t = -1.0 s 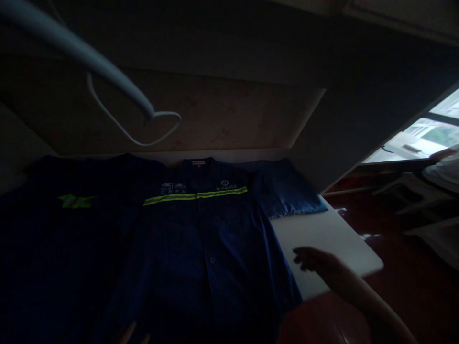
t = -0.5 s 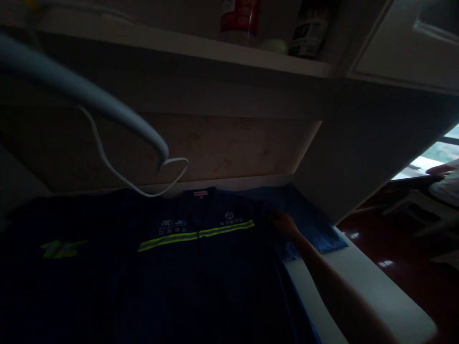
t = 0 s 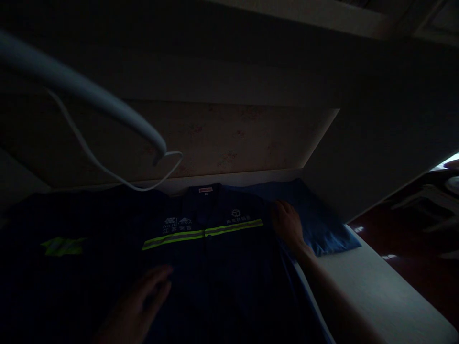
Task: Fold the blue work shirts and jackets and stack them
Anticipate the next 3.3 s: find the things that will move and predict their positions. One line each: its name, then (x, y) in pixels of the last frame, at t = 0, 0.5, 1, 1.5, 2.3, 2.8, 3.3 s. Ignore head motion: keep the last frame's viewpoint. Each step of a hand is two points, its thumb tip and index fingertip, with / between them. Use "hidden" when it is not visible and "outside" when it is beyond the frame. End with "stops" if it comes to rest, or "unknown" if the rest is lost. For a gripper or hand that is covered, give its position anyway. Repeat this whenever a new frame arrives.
navy short-sleeved work shirt with two chest logos: (212, 275) (212, 275) (212, 275) (214, 279) (218, 287) (214, 291) (211, 296)
left hand: (163, 284)/(174, 269) (127, 245)/(136, 232) (124, 241)/(129, 231) unknown
right hand: (273, 208)/(270, 200) (257, 212)/(253, 204) (269, 213)/(267, 208) (259, 210)/(260, 208) (155, 217)/(152, 212) unknown

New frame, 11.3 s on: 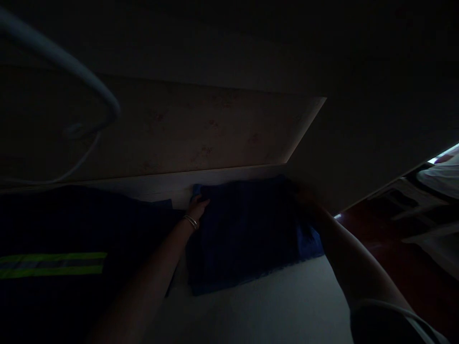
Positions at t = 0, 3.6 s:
navy short-sleeved work shirt with two chest logos: (247, 229) (287, 281)
navy work jacket with wide reflective stripe: (65, 277) (192, 309)
left hand: (211, 199)/(206, 193) outside
right hand: (290, 190)/(287, 183) (273, 190)/(274, 189)

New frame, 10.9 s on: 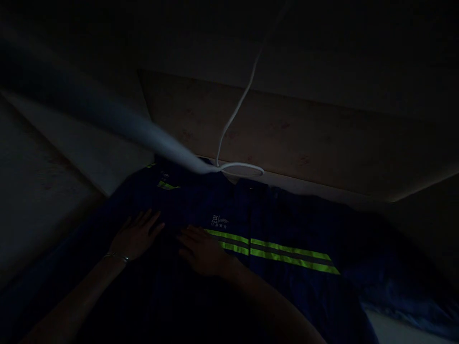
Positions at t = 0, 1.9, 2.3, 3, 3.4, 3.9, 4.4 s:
navy work jacket with wide reflective stripe: (251, 282) (238, 283) (242, 285) (254, 295) (262, 292) (263, 292) (279, 306)
left hand: (156, 231)/(162, 221) (136, 200)/(134, 201) (149, 198)/(149, 192) (214, 209)/(211, 200) (216, 217)/(212, 204) (295, 254)/(297, 245) (333, 283)/(334, 271)
right hand: (180, 253)/(175, 238) (183, 224)/(177, 217) (206, 195)/(202, 187) unknown

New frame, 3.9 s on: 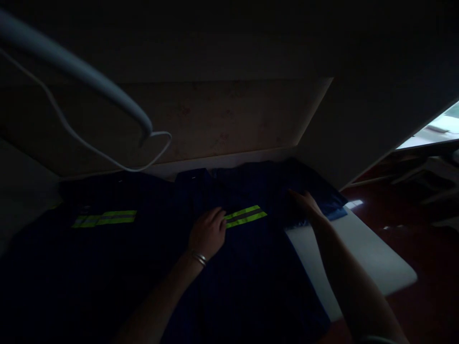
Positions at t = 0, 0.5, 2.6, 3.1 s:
navy work jacket with wide reflective stripe: (226, 263) (231, 267) (216, 268) (209, 273)
left hand: (224, 221)/(228, 212) (261, 226)/(262, 217) unknown
right hand: (288, 190)/(295, 192) (290, 185)/(295, 182) unknown

